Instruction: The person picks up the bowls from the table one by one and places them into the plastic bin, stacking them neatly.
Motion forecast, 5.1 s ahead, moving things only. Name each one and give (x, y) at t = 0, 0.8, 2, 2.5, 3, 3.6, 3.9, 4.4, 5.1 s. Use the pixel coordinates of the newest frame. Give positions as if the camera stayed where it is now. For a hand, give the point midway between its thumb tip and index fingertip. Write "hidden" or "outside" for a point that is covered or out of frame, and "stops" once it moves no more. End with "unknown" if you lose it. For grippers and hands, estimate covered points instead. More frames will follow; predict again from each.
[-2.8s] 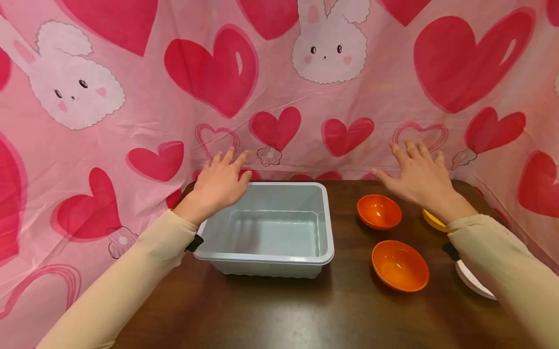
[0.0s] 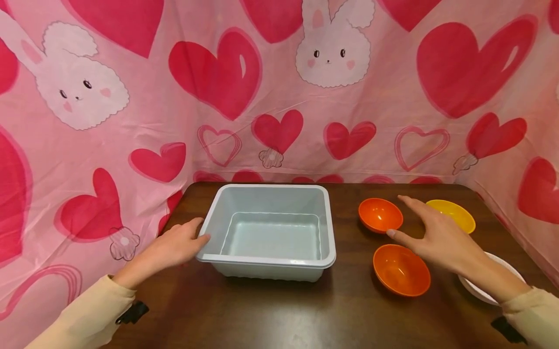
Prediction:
right hand: (397, 215) (400, 236) (403, 272) (409, 275) (410, 274) (407, 270) stops

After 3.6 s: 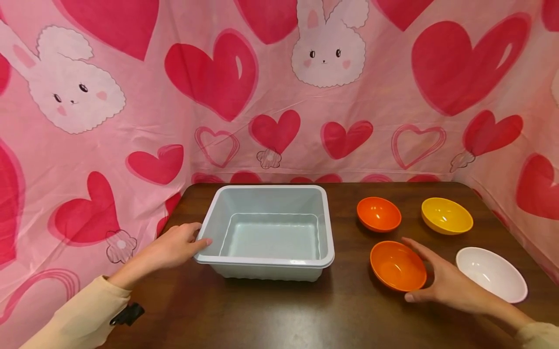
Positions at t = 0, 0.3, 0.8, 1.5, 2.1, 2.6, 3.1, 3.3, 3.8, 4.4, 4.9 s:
orange plastic bowl: (398, 267) (398, 267) (398, 266) (398, 266) (398, 266) (398, 266) (399, 265) (400, 263) (401, 251) (402, 244) (399, 239)
right hand: (405, 268) (406, 267) (406, 268) (405, 267) (405, 266) (404, 266) (406, 265) (407, 263) (409, 251) (410, 242) (406, 237)

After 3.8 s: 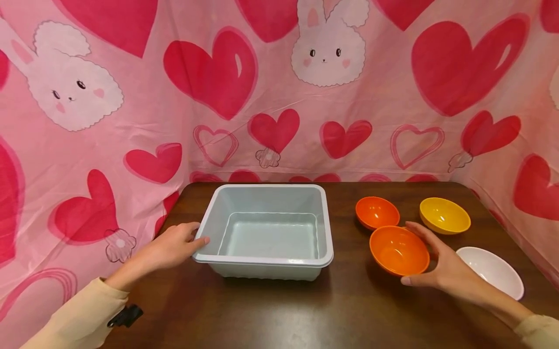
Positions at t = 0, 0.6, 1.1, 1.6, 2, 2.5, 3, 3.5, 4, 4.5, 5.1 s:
orange plastic bowl: (399, 251) (401, 243) (398, 239) (392, 228) (389, 221) (382, 217) (376, 209) (368, 202) (352, 196) (334, 190) (313, 188)
right hand: (408, 250) (409, 242) (405, 237) (399, 227) (396, 219) (389, 214) (383, 205) (375, 198) (360, 191) (340, 187) (319, 185)

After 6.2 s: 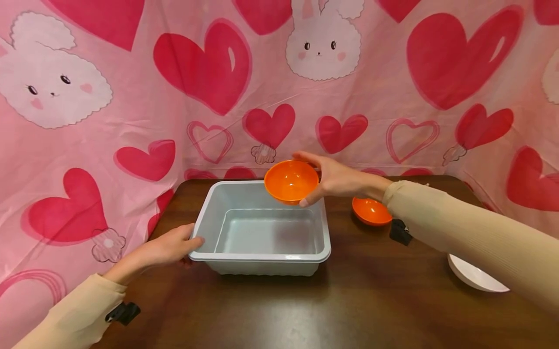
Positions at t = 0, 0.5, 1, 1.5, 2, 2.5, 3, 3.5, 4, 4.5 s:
orange plastic bowl: (292, 182) (280, 184) (270, 187) (257, 191) (246, 194) (241, 198) (237, 201) (233, 202) (232, 205) (232, 208)
right hand: (295, 178) (283, 179) (272, 182) (260, 187) (247, 192) (242, 196) (239, 199) (235, 200) (234, 202) (234, 206)

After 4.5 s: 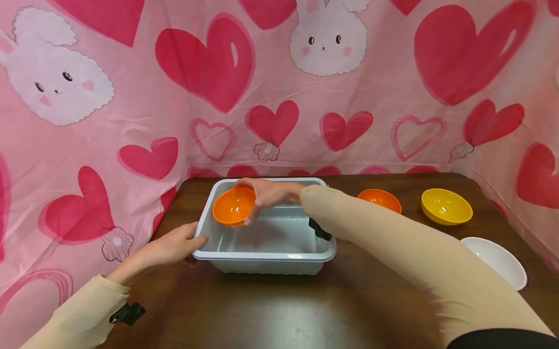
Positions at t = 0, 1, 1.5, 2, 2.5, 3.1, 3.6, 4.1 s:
orange plastic bowl: (235, 207) (235, 215) (237, 218) (238, 222) (239, 224) stops
right hand: (238, 204) (239, 214) (242, 218) (243, 222) (243, 226) stops

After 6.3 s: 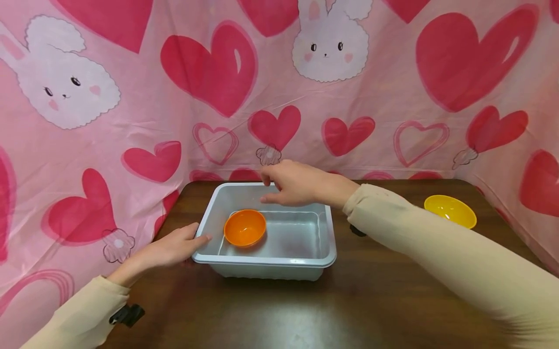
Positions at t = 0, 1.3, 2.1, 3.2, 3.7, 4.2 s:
right hand: (263, 198) (322, 211) (342, 230) (360, 218) (368, 216) (377, 209)

